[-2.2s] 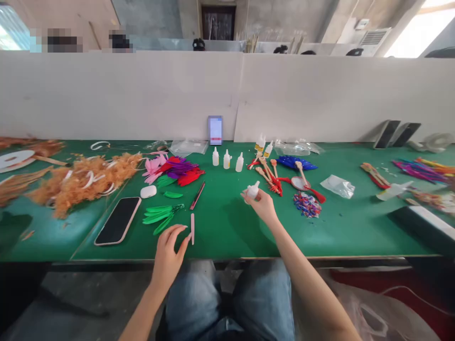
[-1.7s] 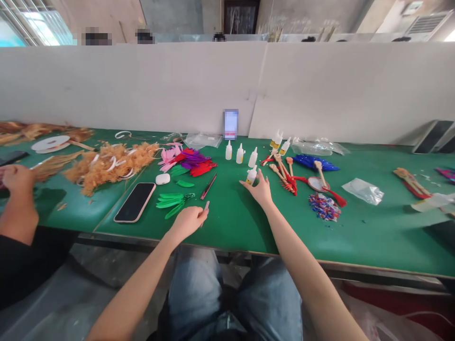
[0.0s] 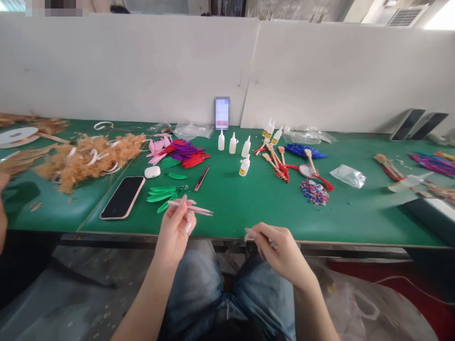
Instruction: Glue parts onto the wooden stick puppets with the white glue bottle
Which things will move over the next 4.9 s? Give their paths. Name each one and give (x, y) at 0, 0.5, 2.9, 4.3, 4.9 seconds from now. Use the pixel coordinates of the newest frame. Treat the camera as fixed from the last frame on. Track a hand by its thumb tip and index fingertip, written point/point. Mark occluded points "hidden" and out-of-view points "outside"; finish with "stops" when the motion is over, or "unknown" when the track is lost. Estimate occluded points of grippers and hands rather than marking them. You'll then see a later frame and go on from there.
pale pink tweezers: (191, 207) (206, 217) (368, 201) stops
left hand: (187, 201)/(190, 203) (206, 208)/(204, 218) (173, 199)/(163, 187) (195, 166)/(196, 163) (193, 167)/(194, 167)
right hand: (248, 233)/(247, 249) (228, 219)/(226, 227) (300, 206)/(303, 206) (268, 166)/(275, 162) (271, 166)/(273, 171)

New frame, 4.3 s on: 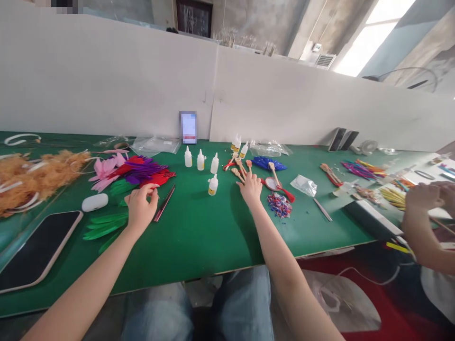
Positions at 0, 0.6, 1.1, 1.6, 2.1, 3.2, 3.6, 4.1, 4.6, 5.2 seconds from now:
wooden stick with carved head and red tassel: hidden (240, 179) (258, 169) (268, 176) (207, 225) (198, 236) (200, 232) (191, 234) (198, 228) (191, 219)
left hand: (156, 192)/(158, 188) (154, 194)/(156, 193) (153, 193)/(153, 190) (152, 189)/(152, 186) (208, 213)/(206, 193) (196, 201)/(194, 203) (206, 216)/(203, 205) (195, 200)/(195, 203) (201, 204)/(200, 201) (196, 193)/(191, 194)
right hand: (238, 183)/(245, 178) (241, 184)/(243, 188) (260, 172)/(251, 185) (267, 186)/(255, 197) (209, 235)/(207, 248) (199, 241)/(198, 256) (203, 239)/(199, 254) (231, 197)/(231, 185) (242, 181)/(243, 174) (185, 227)/(186, 242)

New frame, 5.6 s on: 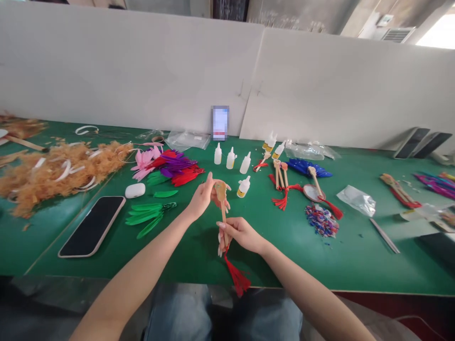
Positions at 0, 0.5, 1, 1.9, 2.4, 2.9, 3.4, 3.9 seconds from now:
wooden stick with carved head and red tassel: (224, 217) (220, 221) (206, 222) (211, 221) stops
wooden stick with carved head and red tassel: hidden hidden hidden (287, 219) (328, 235) (358, 244) (370, 265) (313, 257)
wooden stick with pink-decorated head and red tassel: hidden hidden hidden (278, 210) (253, 275) (218, 126) (284, 173) (323, 195)
left hand: (217, 178)/(227, 190) (219, 182)/(219, 194) (228, 198)/(225, 188) (293, 209)/(283, 219) (279, 243)/(267, 283) (235, 98)/(247, 149) (298, 174)/(291, 177) (338, 255)/(323, 210)
right hand: (218, 223)/(221, 238) (214, 229)/(215, 245) (271, 181)/(283, 179) (299, 250)/(287, 265) (373, 289)/(350, 292) (390, 296)/(358, 307) (395, 319)/(358, 325) (319, 297)/(299, 309)

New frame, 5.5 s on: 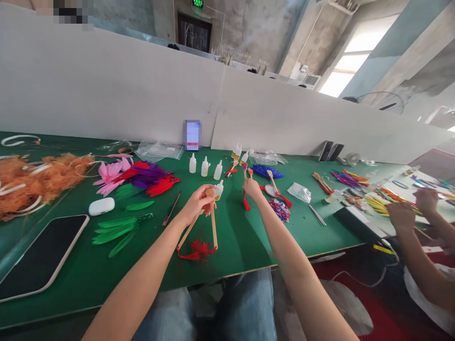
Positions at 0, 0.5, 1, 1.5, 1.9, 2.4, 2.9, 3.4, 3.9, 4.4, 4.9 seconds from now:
left hand: (217, 196)/(216, 190) (218, 196)/(214, 187) (217, 197)/(215, 189) (220, 198)/(212, 191) (208, 185)/(203, 189) (215, 195)/(209, 189) (206, 184)/(202, 198) (214, 193)/(213, 187) (207, 186)/(210, 191) (216, 198)/(219, 181) (217, 194)/(219, 183)
right hand: (239, 187)/(243, 184) (241, 182)/(243, 183) (243, 186)/(246, 185) (236, 184)/(239, 195) (197, 214)/(207, 226) (205, 208)/(214, 222) (201, 215)/(212, 226) (206, 210)/(216, 222) (202, 214)/(212, 224) (210, 210)/(215, 224) (211, 212)/(217, 225)

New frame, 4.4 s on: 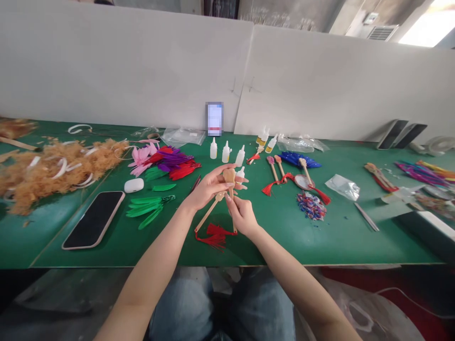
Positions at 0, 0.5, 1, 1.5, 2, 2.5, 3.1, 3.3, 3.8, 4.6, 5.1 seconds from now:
wooden stick with carved head and red tassel: (232, 200) (233, 200) (230, 202) (228, 204) (230, 202) (230, 202) (233, 201) (232, 201) (221, 192) (231, 202) (229, 202)
left hand: (234, 185)/(239, 167) (235, 181)/(238, 168) (233, 180)/(237, 171) (233, 179)/(236, 174) (237, 185)/(240, 172) (236, 184)/(237, 173) (233, 179)/(242, 166) (238, 180)/(249, 182) (227, 168)/(231, 190) (233, 175)/(233, 207) (231, 174)/(232, 205)
right hand: (227, 197)/(232, 212) (228, 199)/(234, 213) (225, 201)/(232, 215) (223, 204)/(229, 216) (226, 202)/(232, 215) (227, 202)/(230, 215) (227, 198)/(233, 216) (225, 201)/(227, 213) (244, 201)/(241, 172) (241, 190)/(242, 169) (241, 189)/(241, 169)

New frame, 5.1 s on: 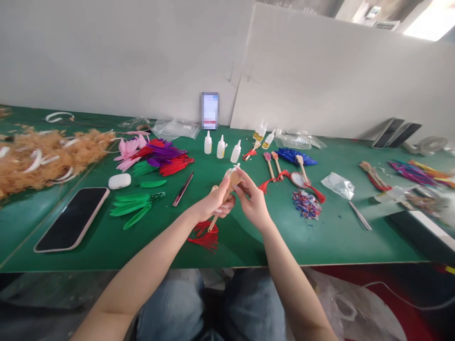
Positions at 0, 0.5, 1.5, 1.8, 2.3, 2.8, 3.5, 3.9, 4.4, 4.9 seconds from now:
wooden stick with carved head and red tassel: (222, 202) (222, 202) (223, 205) (224, 207) (222, 207) (222, 207) (224, 207) (231, 208) (235, 213) (237, 213)
left hand: (225, 172)/(225, 205) (226, 171)/(225, 203) (225, 171)/(245, 203) (226, 174)/(245, 208) (225, 172)/(247, 207) (226, 172)/(243, 207) (223, 171)/(235, 200) (235, 183)/(242, 201) (85, 225)/(75, 209) (78, 240)/(49, 222)
right hand: (235, 187)/(235, 166) (236, 187)/(236, 169) (238, 185)/(237, 171) (241, 182)/(236, 175) (241, 185)/(236, 173) (241, 184)/(235, 174) (246, 181)/(237, 175) (243, 181)/(240, 176) stops

